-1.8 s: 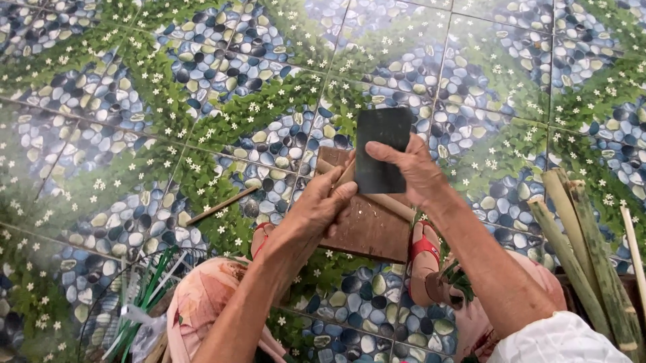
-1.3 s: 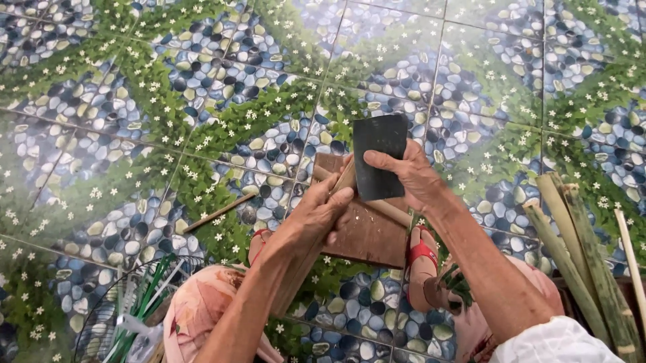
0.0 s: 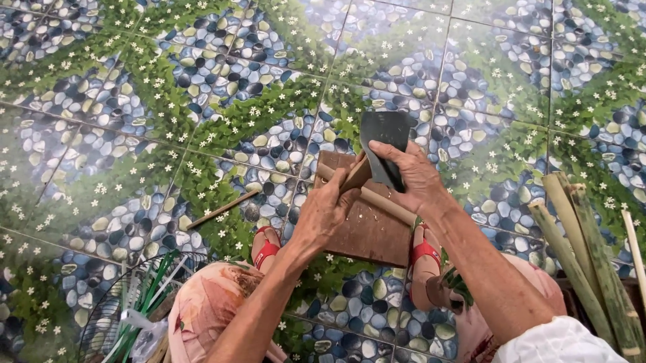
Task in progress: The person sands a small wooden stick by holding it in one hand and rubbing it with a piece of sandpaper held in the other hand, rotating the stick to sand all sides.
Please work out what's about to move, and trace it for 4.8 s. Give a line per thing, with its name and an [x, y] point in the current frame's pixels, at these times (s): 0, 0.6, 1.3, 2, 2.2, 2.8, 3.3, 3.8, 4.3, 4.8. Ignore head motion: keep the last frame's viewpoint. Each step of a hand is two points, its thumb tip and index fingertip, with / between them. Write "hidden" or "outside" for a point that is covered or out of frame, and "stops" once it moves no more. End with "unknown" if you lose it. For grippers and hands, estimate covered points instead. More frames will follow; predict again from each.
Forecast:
dark sandpaper sheet: [387, 147] [378, 152] [405, 136] [369, 159] [345, 185] [328, 207] [330, 207] [332, 202] [340, 195] [342, 195]
wide split bamboo stick: [338, 192] [338, 189] [342, 201] [318, 157] [308, 148] [300, 147] [307, 149] [312, 145] [310, 137] [314, 131]
left hand: [362, 186]/[355, 188] [350, 183]/[351, 185] [356, 202]/[361, 176] [321, 155]/[327, 149] [310, 150]/[308, 135] [294, 143]/[281, 119] [317, 146]/[290, 125] [301, 148]/[295, 132] [298, 140]/[303, 147] [306, 146]/[308, 142]
right hand: [358, 155]/[372, 139] [360, 147]/[368, 141] [388, 127]/[396, 126] [342, 159]/[348, 145] [322, 185]/[333, 167] [323, 209]/[318, 198] [316, 204]/[320, 181] [325, 195]/[327, 197] [327, 199]/[326, 177] [326, 195]/[325, 168]

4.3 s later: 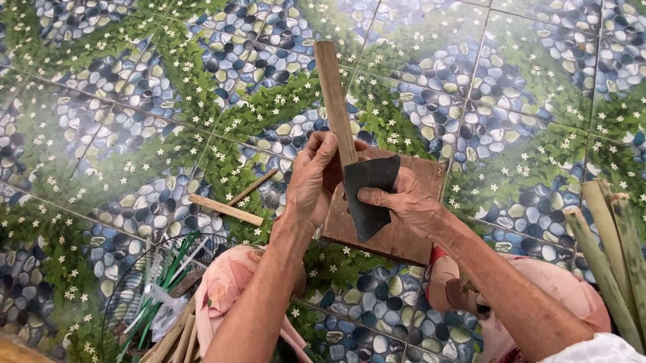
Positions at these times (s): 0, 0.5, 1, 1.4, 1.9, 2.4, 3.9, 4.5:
dark sandpaper sheet: [369, 195] [372, 194] [365, 197] [364, 196] [364, 195] [365, 195] [362, 197] [407, 147]
wide split bamboo stick: [342, 133] [347, 128] [340, 136] [342, 136] [345, 133] [348, 133] [349, 134] [369, 159]
left hand: [330, 137]/[334, 143] [338, 143]/[340, 138] [329, 137]/[335, 140] [334, 139]/[339, 141] [338, 140]/[342, 139] [340, 140]/[344, 137] [342, 141]/[343, 140] [367, 152]/[372, 153]
right hand: [356, 197]/[356, 175] [356, 193]/[356, 166] [350, 197]/[351, 177] [350, 198]/[350, 182] [357, 197]/[353, 151] [346, 197]/[346, 171] [354, 199]/[348, 183] [384, 141]/[391, 131]

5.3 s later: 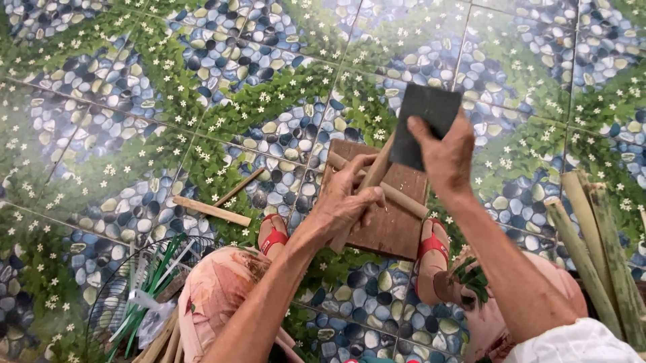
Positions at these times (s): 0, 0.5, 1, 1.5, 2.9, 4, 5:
dark sandpaper sheet: [424, 127] [406, 139] [420, 128] [408, 140] [457, 110] [429, 122] [402, 148]
left hand: [380, 190]/[382, 160] [377, 190]/[384, 162] [379, 195]/[386, 168] [377, 194]/[386, 166] [376, 202]/[393, 171] [373, 196]/[388, 166] [370, 195]/[379, 168]
right hand: [405, 118]/[421, 119] [385, 132]/[405, 126] [405, 117]/[425, 118] [388, 128]/[408, 127] [449, 99]/[464, 90] [414, 111]/[431, 113] [382, 133]/[414, 121]

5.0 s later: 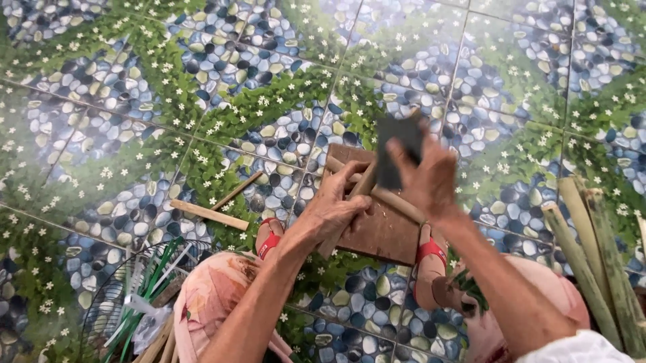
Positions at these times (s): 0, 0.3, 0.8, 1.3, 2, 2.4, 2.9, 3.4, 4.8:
dark sandpaper sheet: [398, 152] [398, 156] [354, 188] [364, 198] [359, 197] stops
wide split bamboo stick: [364, 185] [347, 155] [323, 143] [322, 163] [319, 158] [326, 150] [320, 167] stops
left hand: [366, 199]/[375, 172] [344, 162]/[349, 152] [322, 149]/[320, 145] [259, 125]/[272, 134] [251, 127]/[255, 135] [271, 128]/[277, 138] [266, 126]/[255, 117] [251, 127]/[249, 120] [243, 122]/[244, 120]
right hand: [377, 137]/[409, 125] [376, 152]/[393, 155] [343, 187]/[346, 176] [352, 201]/[352, 181] [345, 193]/[362, 160] [352, 189]/[355, 177] [358, 201]/[356, 192] [354, 197]/[349, 192] [351, 196]/[350, 182]

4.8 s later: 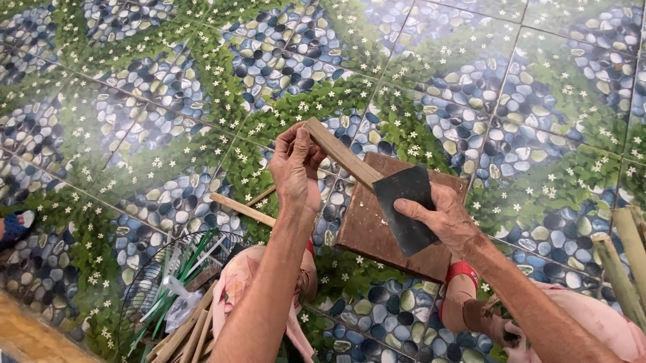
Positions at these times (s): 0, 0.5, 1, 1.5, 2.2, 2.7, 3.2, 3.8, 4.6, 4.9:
dark sandpaper sheet: [407, 209] [406, 208] [403, 208] [403, 210] [403, 200] [409, 189] [443, 170] [466, 159] [481, 155] [444, 177]
wide split bamboo stick: [366, 174] [367, 174] [366, 174] [366, 175] [365, 162] [374, 145] [400, 155] [406, 189] stops
left hand: [300, 129]/[301, 127] [300, 128]/[301, 128] [298, 132]/[301, 132] [298, 132]/[301, 134] [328, 134]/[332, 137] [384, 152]/[382, 150] [394, 162]/[404, 164] [400, 205]/[415, 173] [397, 203]/[405, 173] [402, 201]/[409, 169]
right hand: [397, 209]/[397, 195] [395, 207]/[398, 189] [397, 209]/[396, 202] [397, 209]/[398, 204] [388, 197]/[396, 176] [403, 182]/[405, 177] [423, 166]/[436, 162] [451, 151]/[471, 137] [469, 144]/[490, 131] [431, 165]/[442, 153]

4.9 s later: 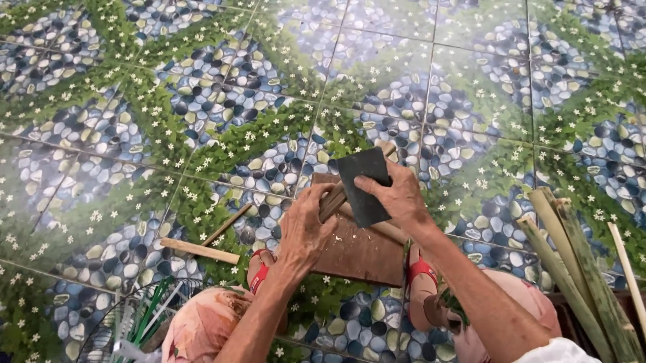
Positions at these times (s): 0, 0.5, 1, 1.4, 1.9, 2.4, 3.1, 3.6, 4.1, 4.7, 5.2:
dark sandpaper sheet: [365, 187] [379, 172] [358, 197] [356, 198] [333, 189] [363, 159] [401, 155] [391, 163] [375, 172] [382, 167] [369, 166]
wide split bamboo stick: [331, 204] [334, 206] [338, 200] [334, 195] [324, 195] [338, 200] [339, 199] [331, 178] [340, 187] [339, 192] [327, 208]
left hand: [333, 215]/[334, 184] [331, 200]/[338, 193] [331, 199]/[340, 192] [327, 194]/[334, 189] [322, 192]/[322, 181] [332, 200]/[336, 184] [342, 211]/[337, 185] [331, 206]/[327, 173] [341, 215]/[335, 178] [342, 209]/[340, 206] [332, 205]/[327, 181]
right hand: [352, 178]/[361, 165] [363, 161]/[377, 153] [337, 191]/[353, 175] [339, 188]/[362, 166] [334, 205]/[329, 174] [374, 167]/[362, 140] [399, 160]/[402, 146] [377, 163]/[386, 155] [366, 172]/[367, 166] [373, 168]/[373, 166] [372, 169]/[369, 147]

